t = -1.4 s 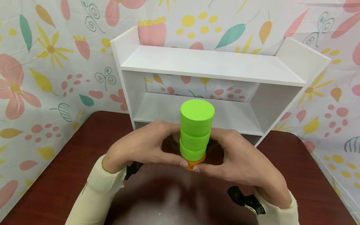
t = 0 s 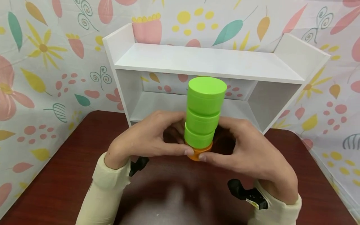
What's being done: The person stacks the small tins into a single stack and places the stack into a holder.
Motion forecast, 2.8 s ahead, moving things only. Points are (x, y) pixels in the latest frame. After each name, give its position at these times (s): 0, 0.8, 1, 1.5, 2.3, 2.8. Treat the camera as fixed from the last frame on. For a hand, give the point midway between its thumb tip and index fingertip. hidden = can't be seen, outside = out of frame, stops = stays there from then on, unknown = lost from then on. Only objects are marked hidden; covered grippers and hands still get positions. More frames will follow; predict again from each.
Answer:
stack of green and orange tins: (203, 118) (205, 109) (206, 105) (213, 95) (214, 85) (214, 78)
left hand: (201, 142) (202, 135) (203, 131) (207, 123) (205, 114) (205, 110)
right hand: (202, 147) (206, 139) (208, 135) (214, 127) (212, 116) (212, 111)

